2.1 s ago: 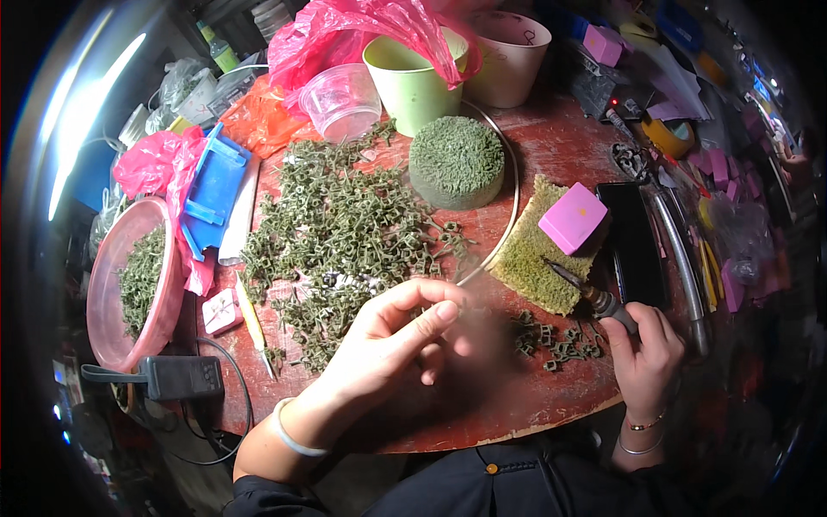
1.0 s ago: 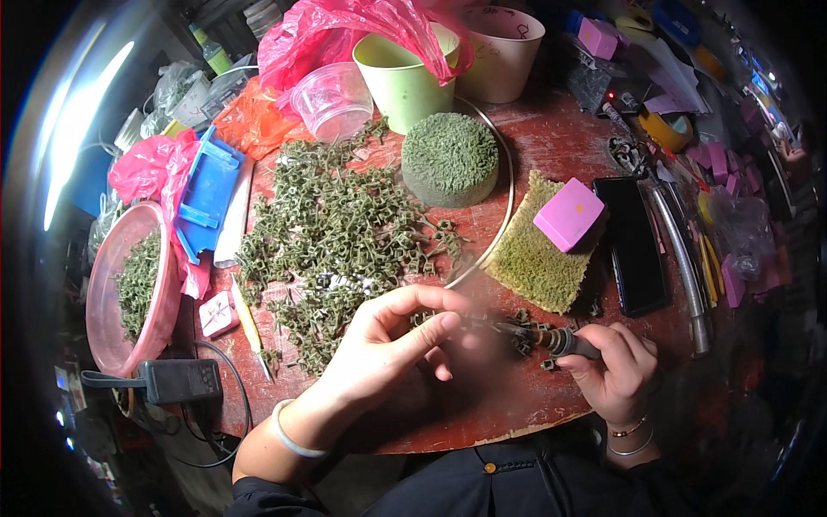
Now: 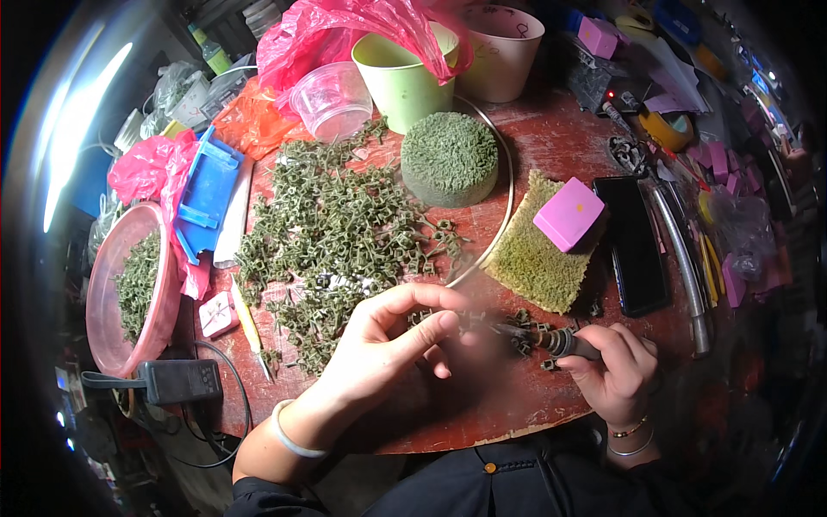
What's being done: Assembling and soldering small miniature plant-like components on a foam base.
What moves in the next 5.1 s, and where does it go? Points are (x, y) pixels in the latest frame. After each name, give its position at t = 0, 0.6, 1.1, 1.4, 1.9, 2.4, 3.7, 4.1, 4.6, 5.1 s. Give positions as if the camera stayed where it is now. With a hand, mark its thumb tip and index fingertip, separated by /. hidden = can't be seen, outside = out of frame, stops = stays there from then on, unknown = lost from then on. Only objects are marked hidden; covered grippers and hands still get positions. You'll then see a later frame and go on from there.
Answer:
soldering iron: (560, 341) (594, 303) (544, 337) (511, 342) (487, 357) (469, 364) (490, 377) (494, 372) (568, 328) (566, 349)
green miniature plant sprig: (463, 318) (453, 316) (460, 335) (457, 343) hidden hidden (457, 365) (459, 359) (461, 352) (458, 341)
left hand: (448, 318)/(461, 305) (452, 327)/(458, 303) (457, 348)/(458, 321) (458, 362)/(464, 340) (464, 379)/(473, 354) (452, 381)/(464, 349) (465, 399)/(473, 373) (471, 394)/(478, 371) (468, 370)/(471, 350) (455, 353)/(457, 330)
right hand: (554, 359)/(582, 334) (595, 322)/(623, 311) (541, 357)/(564, 333) (511, 366)/(522, 342) (493, 380)/(494, 352) (487, 383)/(487, 353) (503, 389)/(505, 374) (504, 385)/(505, 371) (561, 351)/(584, 324) (561, 361)/(585, 327)

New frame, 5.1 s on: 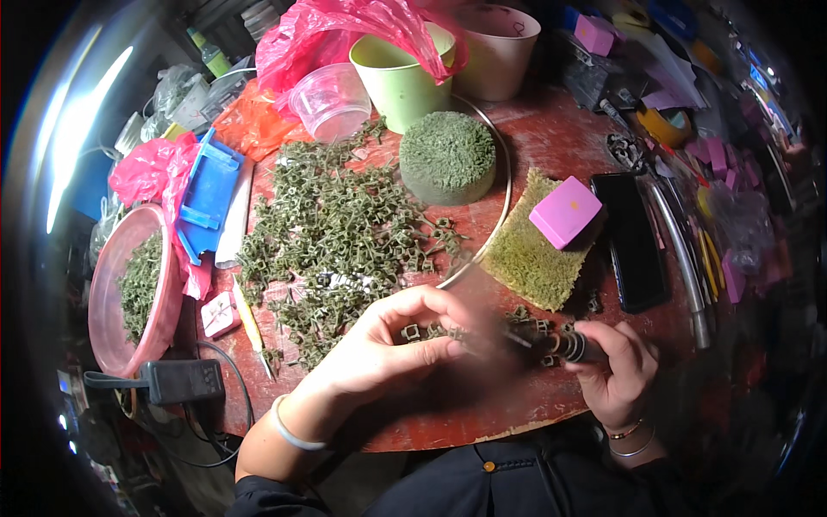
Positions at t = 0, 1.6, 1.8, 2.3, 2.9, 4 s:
soldering iron: (566, 345) (556, 353) (556, 352) (556, 352) (600, 309) (598, 298)
green miniature plant sprig: (459, 337) (461, 343) (462, 343) (461, 341) (459, 337) (469, 323)
left hand: (455, 349)/(457, 326) (461, 360)/(475, 339) (462, 359)/(476, 337) (463, 358)/(475, 334) (463, 351)/(467, 327) (461, 339)/(456, 319)
right hand: (561, 357)/(585, 323) (543, 373)/(584, 347) (544, 371)/(585, 347) (545, 371)/(585, 346) (591, 330)/(625, 322) (598, 318)/(628, 316)

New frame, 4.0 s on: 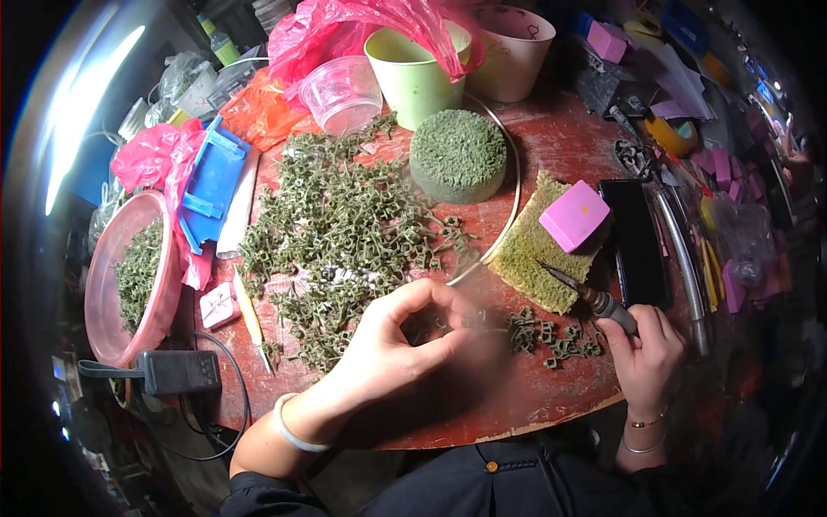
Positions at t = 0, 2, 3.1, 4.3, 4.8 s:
soldering iron: (601, 302) (594, 306) (563, 343) (519, 341) (505, 356)
green miniature plant sprig: (473, 323) (454, 308) (463, 326) (465, 348) (463, 347)
left hand: (465, 339)/(459, 319) (431, 291)/(432, 296) (459, 340)/(465, 317) (472, 367)/(478, 339) (478, 374)/(483, 353)
right hand: (599, 323)/(629, 321) (590, 321)/(621, 320) (551, 362)/(588, 343) (512, 367)/(516, 343) (506, 375)/(511, 353)

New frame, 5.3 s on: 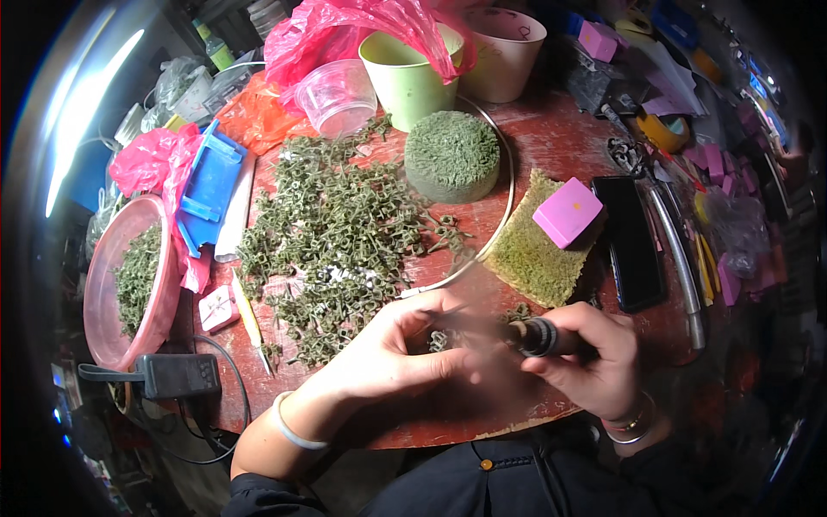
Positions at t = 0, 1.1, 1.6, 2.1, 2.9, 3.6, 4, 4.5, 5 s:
soldering iron: (534, 337) (558, 347) (559, 347) (566, 346) (596, 306) (572, 340) (558, 345) (555, 345) (582, 308)
left hand: (475, 363)/(482, 335) (470, 353)/(469, 325) (471, 353)/(468, 326) (468, 351)/(468, 325) (464, 347)/(476, 320) (464, 344)/(456, 317) (465, 350)/(460, 324) stops
right hand: (520, 364)/(536, 337) (551, 365)/(588, 345) (551, 365)/(588, 344) (554, 364)/(589, 343) (593, 327)/(625, 324) (560, 360)/(596, 336) (551, 362)/(588, 345) (548, 363)/(586, 345) (579, 328)/(613, 323)

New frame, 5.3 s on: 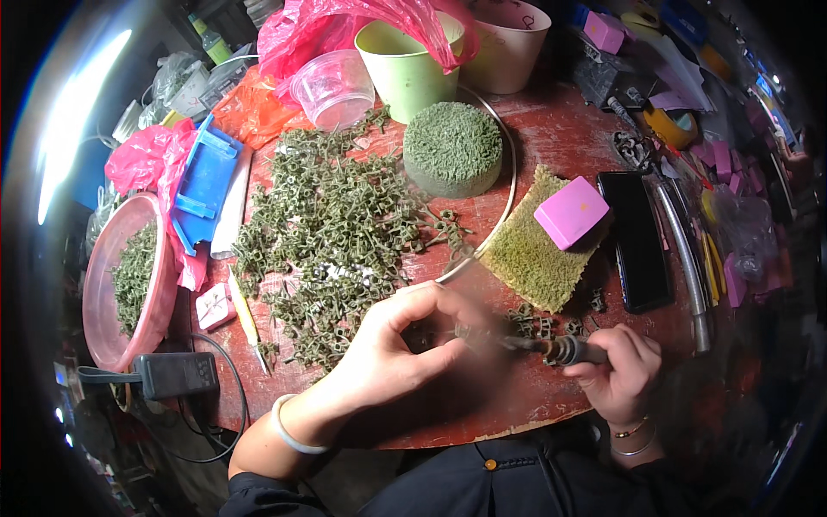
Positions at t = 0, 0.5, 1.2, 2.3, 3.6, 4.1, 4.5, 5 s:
soldering iron: (563, 350) (554, 350) (554, 350) (564, 347) (589, 304) (577, 320) stops
green miniature plant sprig: (468, 335) (465, 341) (466, 340) (465, 328) (468, 339) (469, 338) (469, 336) (440, 305)
left hand: (458, 350)/(466, 328) (468, 354)/(475, 333) (469, 353)/(477, 332) (458, 341)/(465, 318) (466, 352)/(467, 326) (462, 345)/(466, 323) (460, 344)/(461, 323) (450, 323)/(454, 302)
right hand: (557, 365)/(595, 346) (545, 369)/(586, 349) (545, 369)/(586, 350) (554, 366)/(593, 348) (585, 327)/(618, 323) (571, 339)/(606, 327) stops

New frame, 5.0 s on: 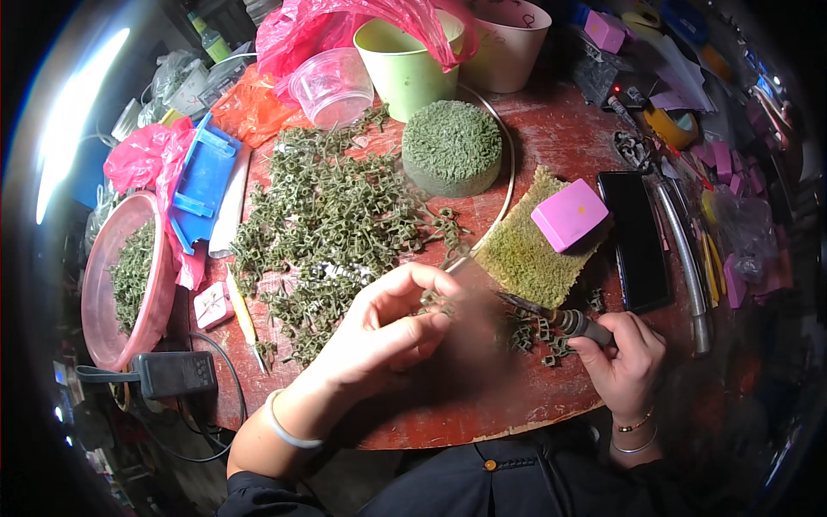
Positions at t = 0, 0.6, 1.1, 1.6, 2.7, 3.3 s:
soldering iron: (572, 323) (571, 323) (571, 324) (577, 319) (574, 317) (587, 306)
green miniature plant sprig: hidden hidden hidden (387, 268) (387, 267) (435, 300)
left hand: (447, 323)/(451, 302) (437, 304)/(420, 296) (411, 293)/(408, 283) (385, 273)/(382, 261) (382, 275)/(374, 258) (429, 277)/(426, 272)
right hand: (565, 342)/(600, 329) (563, 344)/(601, 330) (563, 345)/(599, 328) (569, 339)/(603, 326) (566, 336)/(602, 327) (582, 322)/(613, 322)

